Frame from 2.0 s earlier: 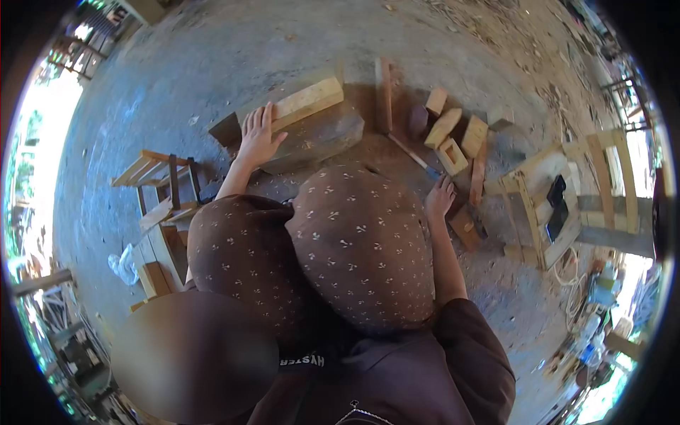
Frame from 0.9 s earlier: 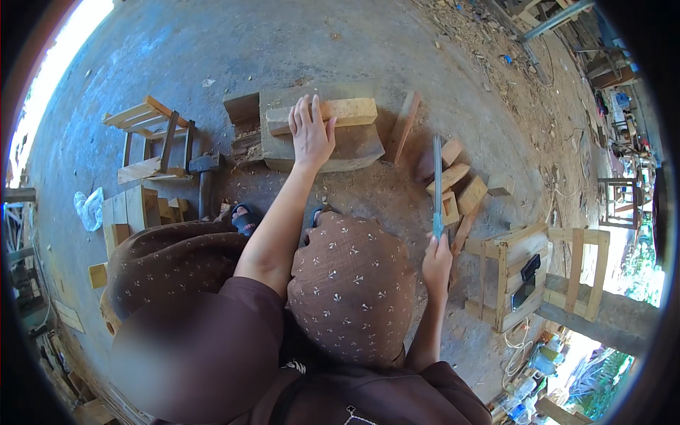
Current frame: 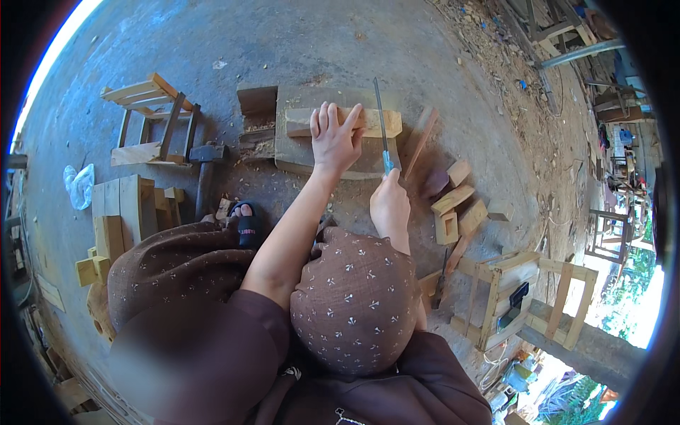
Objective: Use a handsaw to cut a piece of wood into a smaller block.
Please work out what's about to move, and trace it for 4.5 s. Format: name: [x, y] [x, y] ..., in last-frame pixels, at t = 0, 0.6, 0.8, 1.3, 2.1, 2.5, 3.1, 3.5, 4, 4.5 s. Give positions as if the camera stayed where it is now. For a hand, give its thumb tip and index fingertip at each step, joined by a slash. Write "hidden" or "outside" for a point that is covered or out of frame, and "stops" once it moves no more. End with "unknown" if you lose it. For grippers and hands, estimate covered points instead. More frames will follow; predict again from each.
handsaw with blue handle: [384, 138] [378, 141] [383, 152] [384, 131] [383, 130] [391, 164] [383, 133] [385, 145] [382, 157] [381, 128]
left hand: [360, 128]/[360, 106] [370, 116]/[364, 114] [372, 116]/[366, 115] stops
right hand: [385, 182]/[391, 181] [379, 189]/[386, 181] [384, 203]/[389, 197] [385, 176]/[391, 171] [385, 172]/[390, 169] [389, 212]/[394, 213] [379, 177]/[386, 174] [383, 192]/[389, 190] [377, 207]/[385, 202] [376, 170]/[382, 170]

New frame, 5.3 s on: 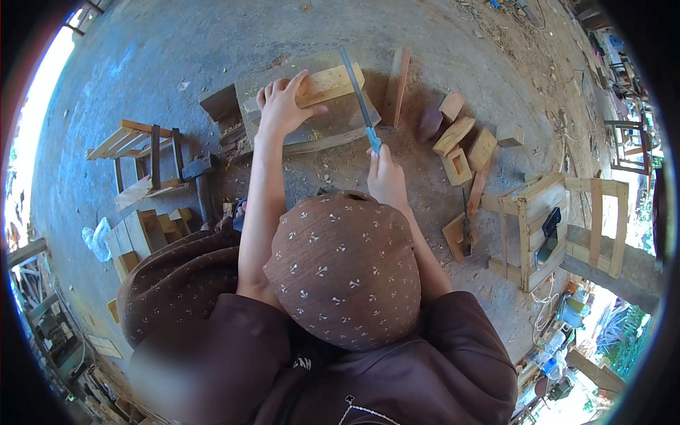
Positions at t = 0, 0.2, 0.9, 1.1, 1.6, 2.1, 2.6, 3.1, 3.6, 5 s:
handsaw with blue handle: [362, 109] [351, 106] [356, 113] [359, 119] [345, 92] [344, 87] [357, 109] [351, 103] [344, 84] [356, 105]
right hand: [373, 155]/[375, 155] [363, 149]/[367, 152] [368, 162]/[373, 162] [373, 166]/[377, 166] [359, 138]/[366, 137] [354, 130]/[361, 129] [368, 154]/[373, 154] [362, 149]/[368, 150] [353, 127]/[360, 126] [366, 146]/[370, 150]

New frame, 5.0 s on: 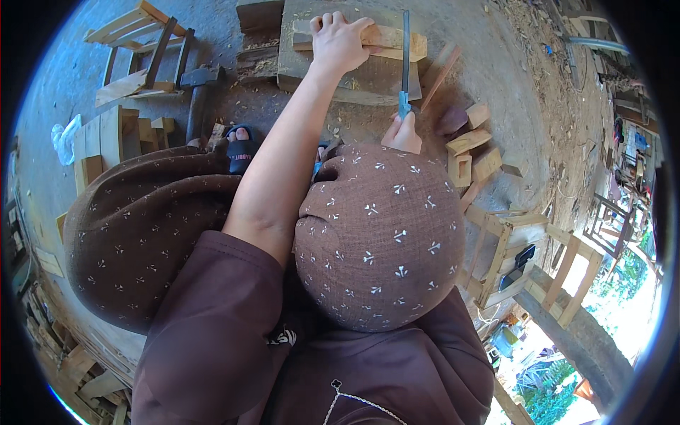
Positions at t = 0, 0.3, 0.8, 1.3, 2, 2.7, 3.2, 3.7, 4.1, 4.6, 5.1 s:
handsaw with blue handle: [406, 74] [403, 74] [404, 84] [411, 82] [405, 82] [401, 68] [400, 70] [403, 48] [399, 63] [407, 55] [398, 72]
right hand: [399, 117]/[399, 122] [396, 118]/[398, 123] [396, 130]/[396, 133] [399, 128]/[396, 129] [397, 126]/[393, 129] [393, 118]/[399, 120] [389, 120]/[395, 123] [392, 88]/[398, 91] [390, 111]/[396, 113] [396, 99]/[400, 101] [389, 123]/[395, 125]

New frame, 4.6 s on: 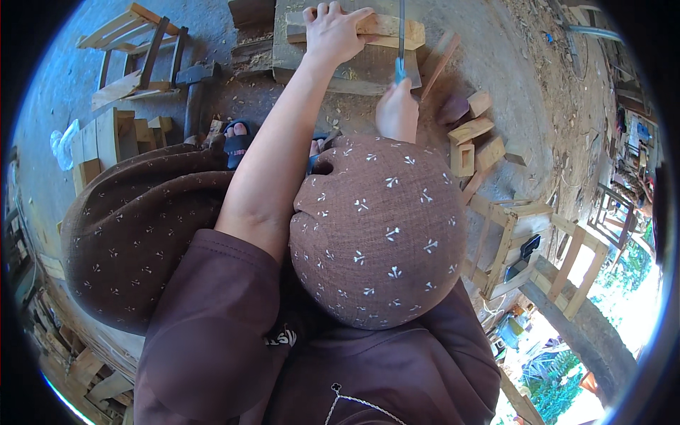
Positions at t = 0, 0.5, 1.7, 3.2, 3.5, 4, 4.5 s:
handsaw with blue handle: [402, 42] [393, 60] [402, 37] [398, 51] [400, 46] [399, 43] [406, 66]
right hand: [392, 87]/[397, 89] [386, 113]/[393, 114] [394, 80]/[399, 84] [394, 98]/[398, 100] [395, 94]/[400, 97] [393, 86]/[398, 89] [398, 114]/[403, 115]

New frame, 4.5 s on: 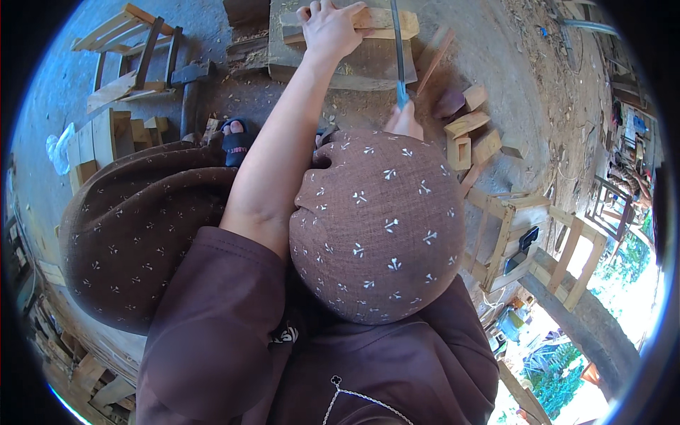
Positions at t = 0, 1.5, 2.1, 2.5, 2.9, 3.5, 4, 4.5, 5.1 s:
handsaw with blue handle: [399, 62] [390, 31] [391, 30] [392, 76] [386, 29] [388, 27] [394, 44] [394, 72] [406, 69]
left hand: [354, 31]/[360, 5] [368, 32]/[356, 6] [370, 32]/[355, 7] stops
right hand: [392, 109]/[397, 109] [389, 77]/[395, 79] [391, 76]/[397, 75] [390, 126]/[395, 124] [390, 76]/[396, 76] [391, 73]/[396, 73] [393, 89]/[397, 88] [398, 122]/[401, 121] [409, 117]/[412, 116]

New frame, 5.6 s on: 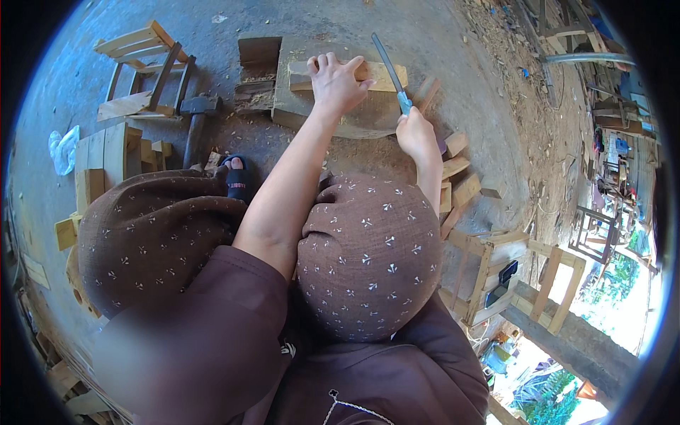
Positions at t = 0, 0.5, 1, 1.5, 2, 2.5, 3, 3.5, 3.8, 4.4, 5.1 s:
handsaw with blue handle: [396, 82] [386, 65] [393, 75] [390, 77] [398, 113] [395, 85] [401, 109] [389, 80] [391, 75] [395, 110] [395, 68]
right hand: [405, 118]/[408, 119] [393, 102]/[397, 98] [398, 115]/[403, 109] [394, 116]/[399, 112] [402, 163]/[406, 167] [397, 127]/[401, 129] [399, 158]/[404, 156] [394, 124]/[398, 122] [395, 115]/[399, 113] [391, 148]/[394, 152] [389, 101]/[389, 106]

